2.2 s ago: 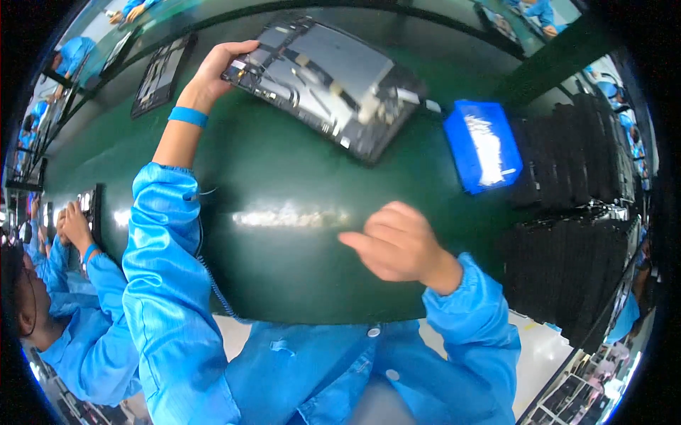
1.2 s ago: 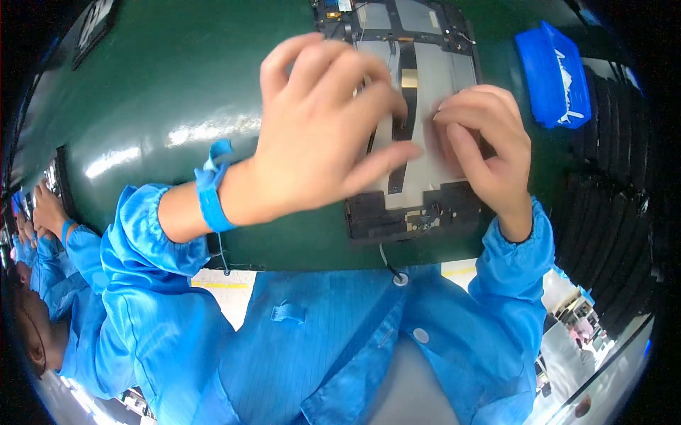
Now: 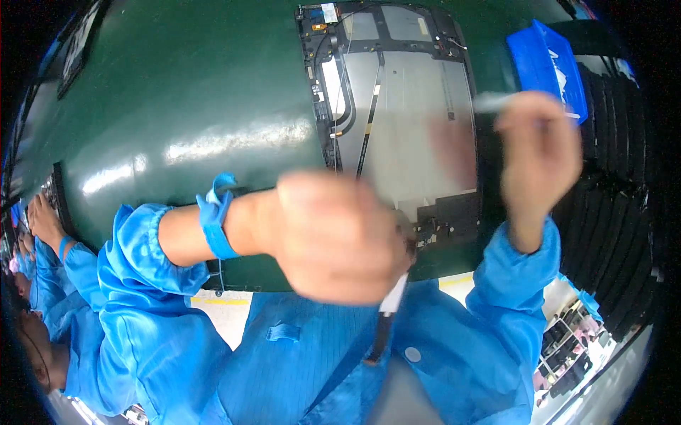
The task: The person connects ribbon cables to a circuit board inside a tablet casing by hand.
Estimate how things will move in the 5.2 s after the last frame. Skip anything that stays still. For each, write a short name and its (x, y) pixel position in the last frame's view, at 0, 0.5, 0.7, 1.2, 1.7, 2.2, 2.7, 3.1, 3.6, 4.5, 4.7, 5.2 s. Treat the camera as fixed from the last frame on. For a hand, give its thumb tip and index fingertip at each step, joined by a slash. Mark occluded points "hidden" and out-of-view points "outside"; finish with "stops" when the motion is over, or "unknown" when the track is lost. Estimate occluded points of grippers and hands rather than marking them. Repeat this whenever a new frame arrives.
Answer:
wide black ribbon cable with gold patches: (398, 285) (415, 126) (416, 129) (410, 127) (408, 93) stops
narrow black ribbon cable: (385, 277) (385, 277) (385, 277) (385, 277) (379, 265) (372, 252) (365, 239) (359, 244) (369, 249) (396, 272) (378, 248) (392, 243)
left hand: (383, 256)/(380, 248) (397, 137)/(385, 124) (400, 138)/(392, 124) (386, 102)/(410, 51) (391, 239)/(413, 241) (399, 197)/(428, 196) (358, 189)/(392, 206) (346, 189)/(373, 200) (374, 212)/(395, 227) (398, 227)/(418, 236) (385, 223)/(409, 227) (392, 213)/(423, 221)
right hand: (508, 103)/(509, 101) (460, 196)/(455, 174) (434, 252)/(419, 215) (444, 186)/(431, 143) (426, 214)/(426, 205) (418, 205)/(413, 198) (413, 191)/(411, 182) (408, 202)/(411, 196) (520, 107)/(528, 109) (576, 87)/(578, 78) (565, 82)/(570, 76) (593, 115)/(633, 123)

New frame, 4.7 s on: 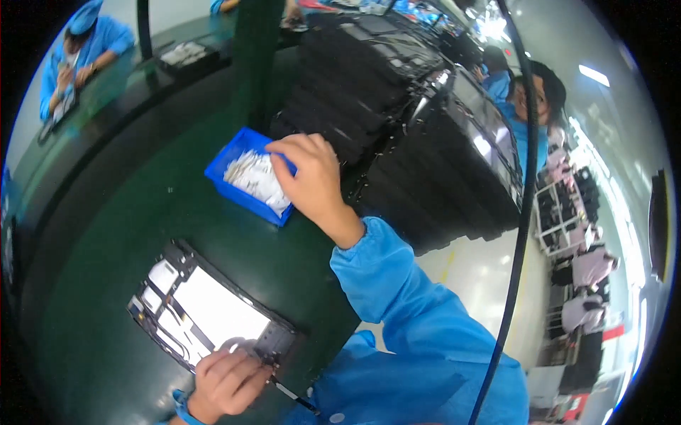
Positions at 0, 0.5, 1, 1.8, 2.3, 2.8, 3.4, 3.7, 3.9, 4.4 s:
narrow black ribbon cable: (281, 388) (285, 385) (228, 311) (237, 308) (239, 312) (234, 313) (235, 311) (227, 317) (234, 311) (226, 310)
left hand: (262, 378)/(271, 372) (259, 372)/(272, 364) (232, 316)/(224, 318) (233, 321)/(226, 318) (231, 325)/(225, 320) (229, 321)/(222, 317) (227, 306)/(223, 308) (227, 312)/(223, 306) (230, 325)/(225, 319) (213, 299)/(208, 294)
right hand: (278, 159)/(275, 149) (300, 161)/(323, 109) (276, 293)/(252, 289) (298, 333)/(277, 331) (297, 335)/(277, 334) stops

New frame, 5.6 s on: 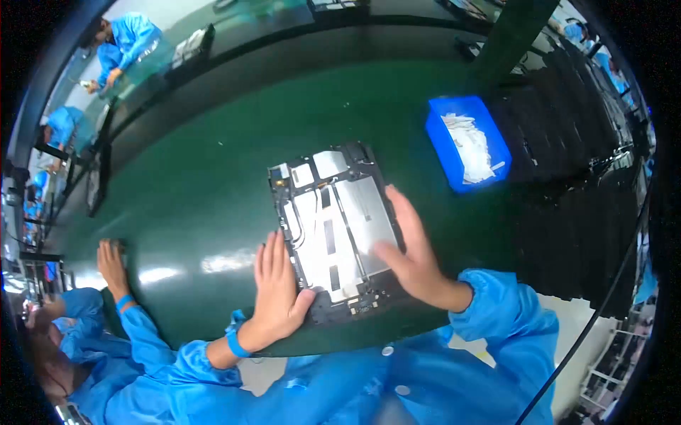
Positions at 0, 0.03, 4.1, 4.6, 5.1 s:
black tablet casing: (336, 232) (337, 228) (173, 126) stops
right hand: (383, 244)/(395, 189) (381, 241)/(392, 186) (345, 238)/(333, 221) (349, 238)/(335, 220) (364, 238)/(351, 218)

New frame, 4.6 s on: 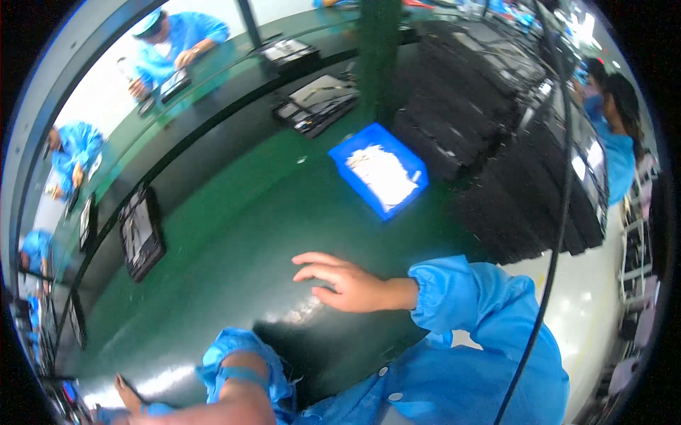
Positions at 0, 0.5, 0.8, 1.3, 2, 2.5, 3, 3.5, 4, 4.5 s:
black tablet casing: (317, 104) (317, 104) (317, 104) (317, 104) (277, 110) (262, 129) (309, 274) (304, 278) stops
wide black ribbon cable with gold patches: hidden hidden hidden hidden hidden hidden (297, 286) (316, 325) (325, 335) (307, 272)
right hand: (317, 295)/(298, 283) (331, 289)/(313, 276) (334, 282)/(315, 269) (337, 283)/(319, 271) (323, 294)/(306, 283) (333, 282)/(316, 275) (364, 251)/(347, 260) (342, 266)/(331, 263) (339, 306)/(333, 302) (417, 142)/(421, 133)

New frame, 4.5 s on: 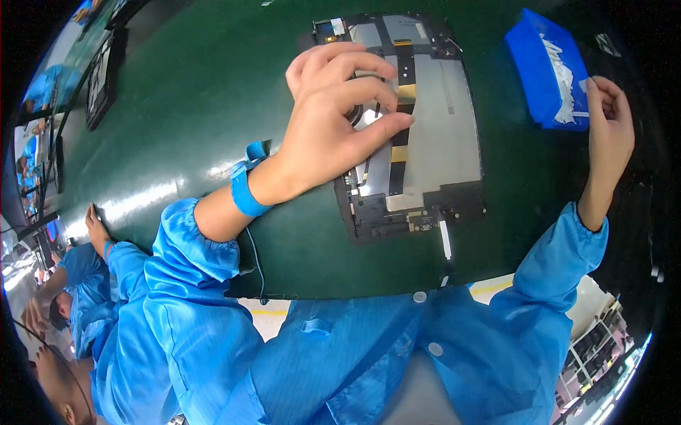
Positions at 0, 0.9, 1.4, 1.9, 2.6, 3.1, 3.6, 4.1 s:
wide black ribbon cable with gold patches: (404, 119) (405, 116) (390, 118) stops
narrow black ribbon cable: (447, 250) (447, 250) (469, 266) (455, 241) (447, 135) (449, 135) (439, 129) (429, 127)
left hand: (395, 123)/(384, 112) (397, 111)/(395, 80) (424, 235)/(441, 252) (420, 218)/(433, 218) (429, 135)/(447, 133) (418, 107)/(431, 114) (419, 130)/(427, 130) (415, 133)/(420, 124)
right hand: (590, 82)/(594, 78) (437, 171)/(416, 133) (450, 210)/(437, 209) (455, 207)/(444, 198) (583, 94)/(587, 82) (457, 211)/(450, 191) (451, 198)/(441, 186) unknown

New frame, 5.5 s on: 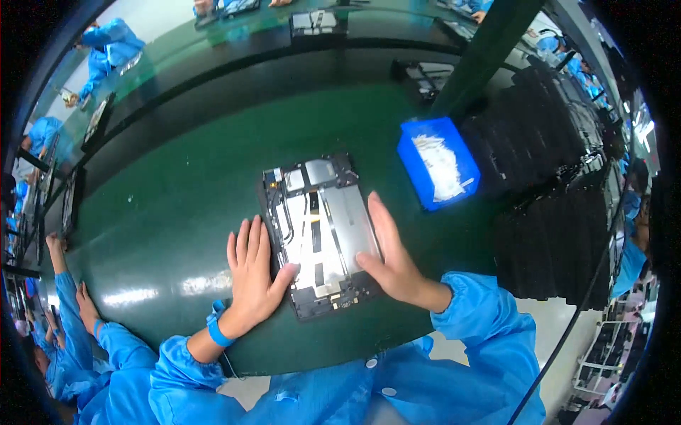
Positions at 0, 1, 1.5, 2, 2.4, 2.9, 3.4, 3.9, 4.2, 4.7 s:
black tablet casing: (322, 234) (199, 125) (156, 138) stops
black tablet casing: (428, 80) (428, 80) (428, 80) (434, 87) (438, 88) (433, 78) (433, 68) (280, 110) (302, 266) (320, 244)
left hand: (291, 268)/(268, 227) (175, 130)/(180, 128) (353, 77)/(326, 82) (368, 68)/(361, 76) (384, 87)/(372, 91) (400, 89)/(386, 93) (389, 65)/(382, 67) (197, 86)/(199, 86) (267, 152)/(273, 149) (314, 249)/(306, 231)
right hand: (362, 258)/(373, 201) (338, 260)/(331, 220) (335, 262)/(323, 241) (326, 269)/(311, 250) (333, 271)/(319, 251) (330, 268)/(320, 249) (345, 267)/(334, 245) (384, 260)/(369, 251) (400, 239)/(386, 241) (371, 280)/(368, 224)

